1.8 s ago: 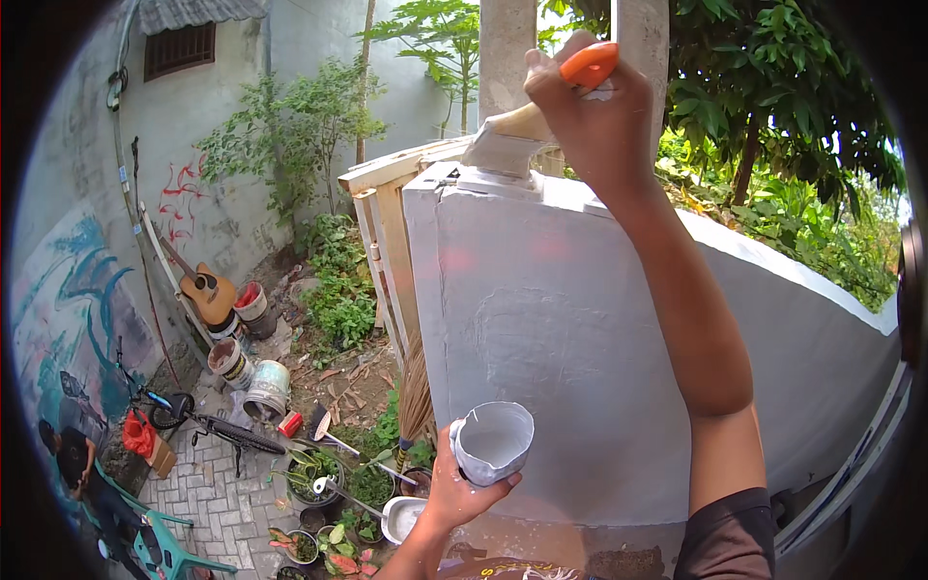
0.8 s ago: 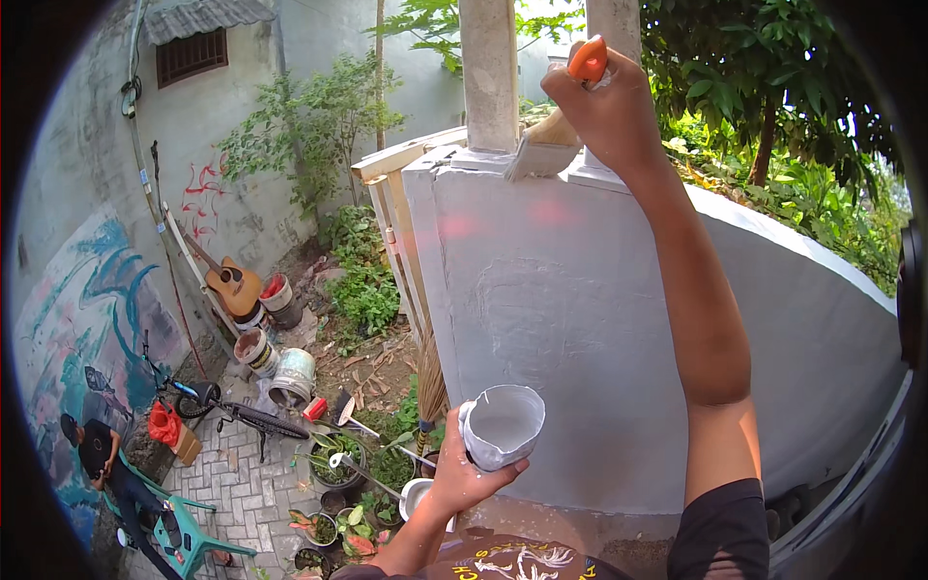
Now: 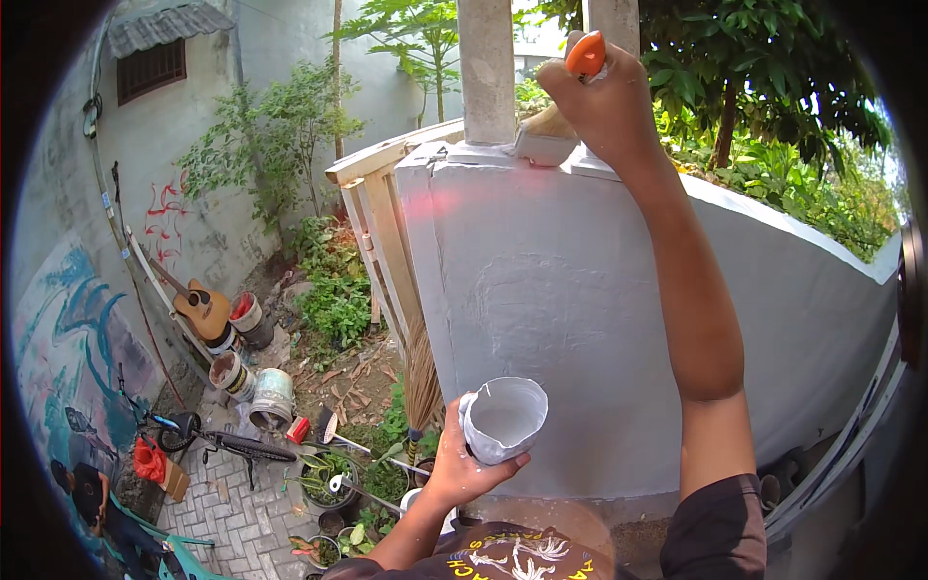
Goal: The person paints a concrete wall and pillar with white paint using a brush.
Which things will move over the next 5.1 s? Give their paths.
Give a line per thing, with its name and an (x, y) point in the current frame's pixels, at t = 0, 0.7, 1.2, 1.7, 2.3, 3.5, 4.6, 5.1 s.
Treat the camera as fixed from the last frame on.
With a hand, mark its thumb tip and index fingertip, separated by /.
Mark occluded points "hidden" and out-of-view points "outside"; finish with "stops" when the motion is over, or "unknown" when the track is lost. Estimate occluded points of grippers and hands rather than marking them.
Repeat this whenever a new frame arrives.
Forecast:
paintbrush with orange-tipped wooden handle: (552, 122) (559, 103) (722, 332) (747, 538) (837, 442) (821, 470) (826, 460) (828, 458)
plastic cup of white paint: (503, 419) (493, 425) (572, 433) (715, 449) (742, 449) (772, 462) (783, 461) (780, 463)
left hand: (525, 456)/(480, 398) (515, 464)/(477, 404) (590, 472)/(557, 412) (718, 483)/(705, 432) (744, 484)/(738, 426) (767, 495)/(771, 435) (777, 490)/(783, 436) (776, 491)/(778, 440)
right hand: (543, 75)/(566, 82) (541, 52)/(568, 64) (774, 341)/(747, 329) (781, 524)/(768, 527) (864, 458)/(858, 446) (820, 497)/(832, 489) (816, 492)/(834, 471) (817, 488)/(832, 471)

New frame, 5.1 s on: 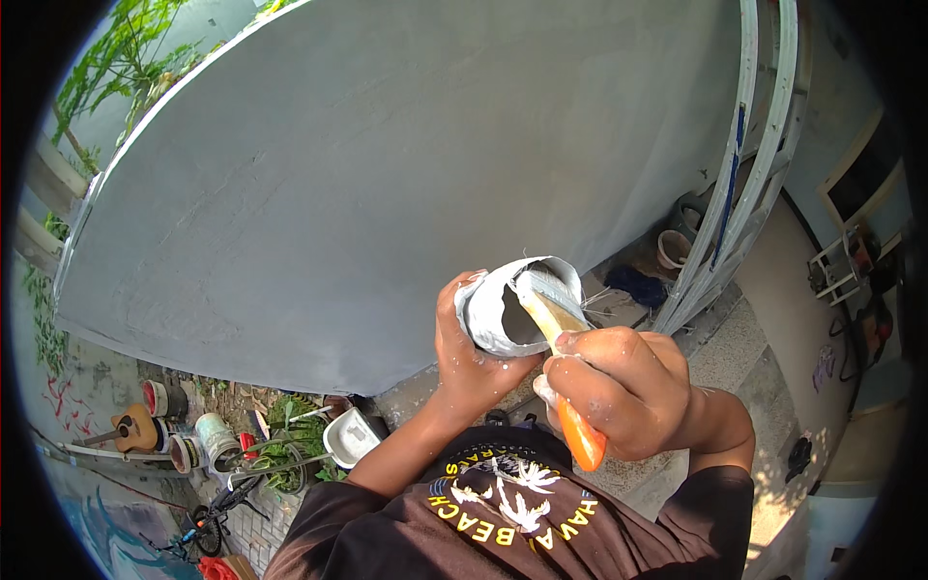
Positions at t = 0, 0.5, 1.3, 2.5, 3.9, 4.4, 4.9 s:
paintbrush with orange-tipped wooden handle: (555, 325) (584, 310) outside (156, 50) outside outside (151, 57)
plastic cup of white paint: (515, 306) (451, 284) (304, 305) (272, 309) (272, 313) (291, 317) (327, 302)
left hand: (544, 344)/(475, 280) (483, 317)/(414, 274) (334, 330)/(278, 294) (273, 348)/(264, 274) (276, 354)/(262, 279) (290, 357)/(281, 283) (329, 345)/(314, 265)
right hand: (556, 389)/(558, 371) (600, 390)/(617, 388) unknown

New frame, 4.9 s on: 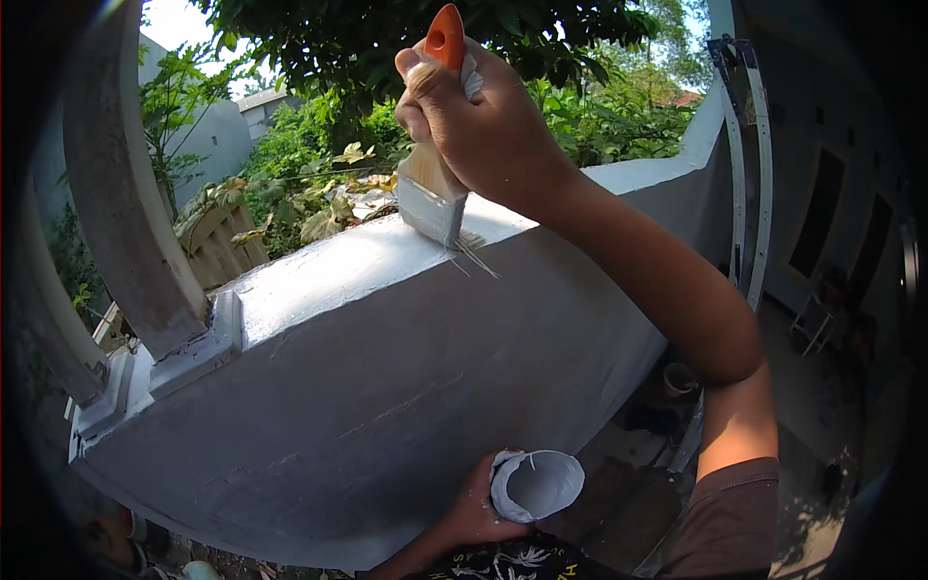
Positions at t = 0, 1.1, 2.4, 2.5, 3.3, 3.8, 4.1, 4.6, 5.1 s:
paintbrush with orange-tipped wooden handle: (434, 162) (473, 133) (598, 146) (602, 148) (651, 426) (639, 455) (640, 445) (656, 193) (600, 146)
plastic cup of white paint: (536, 486) hidden (496, 512) (503, 510) (593, 484) (612, 465) (616, 465) (604, 466) (571, 479)
right hand: (424, 56)/(424, 82) (479, 33)/(473, 45) (610, 88)/(612, 97) (613, 94)/(612, 102) (655, 413)/(653, 418) (659, 463)/(650, 461) (645, 456)/(648, 456) (669, 193)/(679, 189) (622, 118)/(628, 114)

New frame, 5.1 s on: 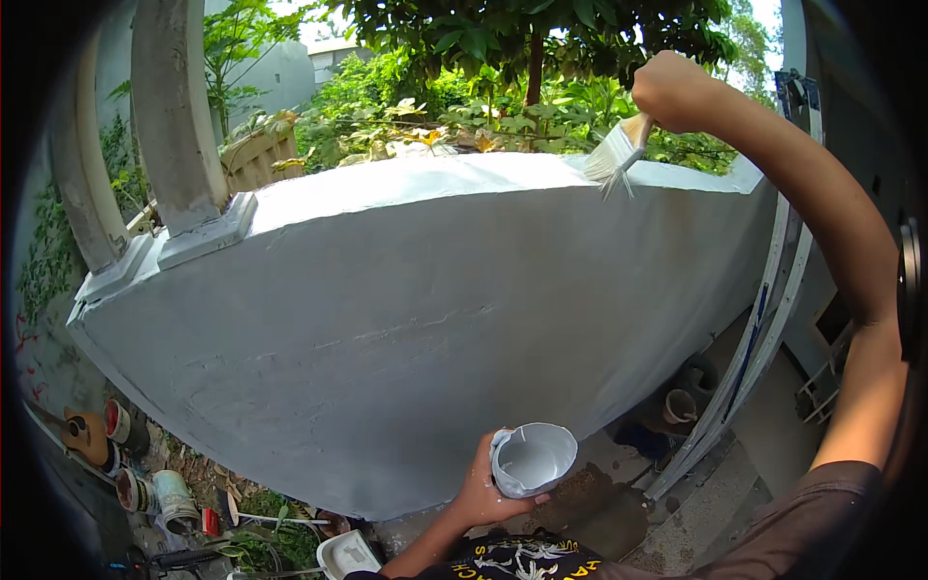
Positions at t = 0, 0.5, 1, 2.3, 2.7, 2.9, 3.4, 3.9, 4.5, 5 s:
paintbrush with orange-tipped wooden handle: (632, 133) (485, 102) (669, 144) (607, 107) (557, 95) (580, 94) (586, 108) (649, 142) (612, 133) (605, 142)
plastic cup of white paint: (532, 460) (501, 462) (447, 457) (491, 444) (491, 438) (483, 435) (468, 435) (456, 453) (438, 461) (419, 457)
left hand: (545, 496)/(513, 433) (504, 504)/(487, 431) (457, 497)/(438, 433) (499, 485)/(479, 419) (503, 477)/(474, 414) (500, 474)/(470, 411) (479, 475)/(455, 412) (462, 494)/(444, 425) (446, 501)/(429, 435) (430, 497)/(411, 433)
right hand: (659, 110)/(666, 107) (534, 90)/(546, 85) (686, 122)/(692, 121) (641, 81)/(633, 56) (599, 64)/(594, 42) (579, 30)/(577, 22) (584, 81)/(588, 80) (629, 125)/(649, 122) (607, 105)/(616, 125) (592, 140)/(611, 134)

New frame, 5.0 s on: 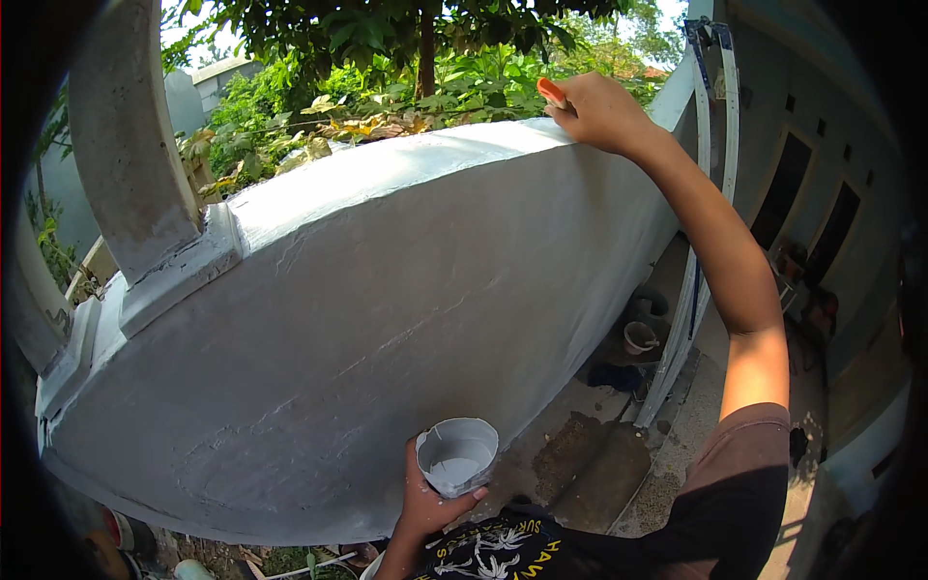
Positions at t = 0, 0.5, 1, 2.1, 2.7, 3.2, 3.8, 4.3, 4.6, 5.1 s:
paintbrush with orange-tipped wooden handle: (563, 104) (523, 85) (623, 87) (581, 88) (542, 74) (649, 130) (795, 337) (779, 353) (762, 363) (765, 361)
plastic cup of white paint: (457, 455) (475, 447) (455, 454) (447, 465) (490, 456) (558, 437) (692, 380) (723, 386) (720, 391) (713, 398)
left hand: (484, 489)/(437, 434) (498, 482)/(455, 424) (484, 487)/(434, 433) (477, 499)/(419, 446) (513, 493)/(466, 434) (584, 468)/(537, 419) (701, 410)/(677, 360) (730, 413)/(713, 356) (726, 416)/(713, 364) (720, 421)/(706, 372)
right hand: (551, 104)/(566, 97) (531, 51)/(526, 69) (608, 85)/(623, 83) (562, 72)/(577, 79) (547, 51)/(541, 64) (653, 130)/(652, 126) (814, 341)/(807, 332) (778, 361)/(780, 351) (764, 355)/(760, 353) (777, 346)/(769, 348)

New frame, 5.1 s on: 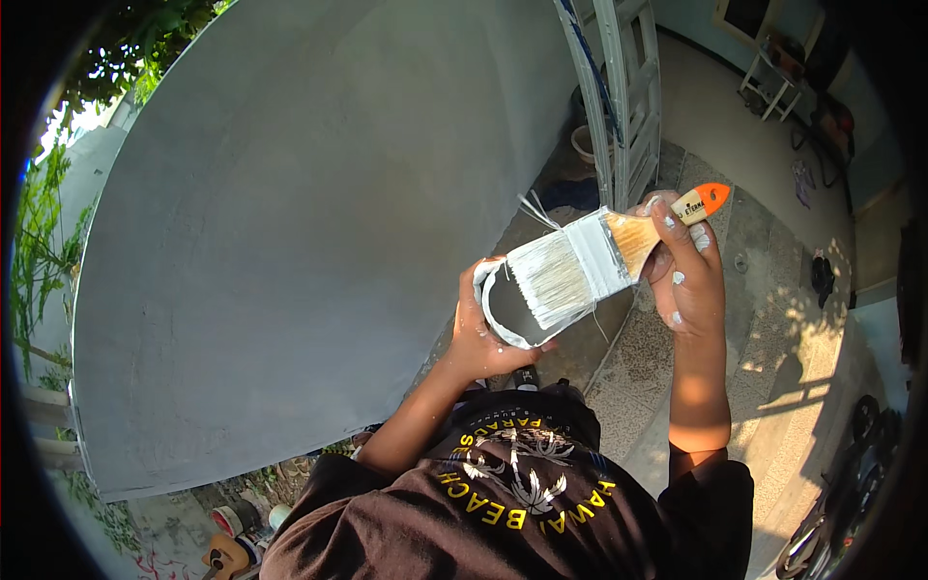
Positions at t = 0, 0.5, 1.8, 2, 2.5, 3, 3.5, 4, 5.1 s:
paintbrush with orange-tipped wooden handle: (626, 241) (548, 125) outside outside (108, 118) outside (164, 26) outside outside
plastic cup of white paint: (519, 304) (466, 305) (310, 293) (314, 288) (319, 277) (309, 289) (307, 299) (307, 304) (294, 303)
left hand: (547, 344)/(495, 259) (494, 343)/(435, 282) (333, 321)/(291, 278) (336, 314)/(297, 273) (342, 302)/(301, 261) (334, 313)/(291, 277) (332, 324)/(289, 284) (330, 330)/(288, 291) (318, 326)/(278, 292)
right hand: (661, 207)/(642, 207) (591, 75)/(573, 82) outside outside (93, 119)/(110, 102) outside (137, 33)/(159, 11) (151, 5)/outside (157, 8)/outside

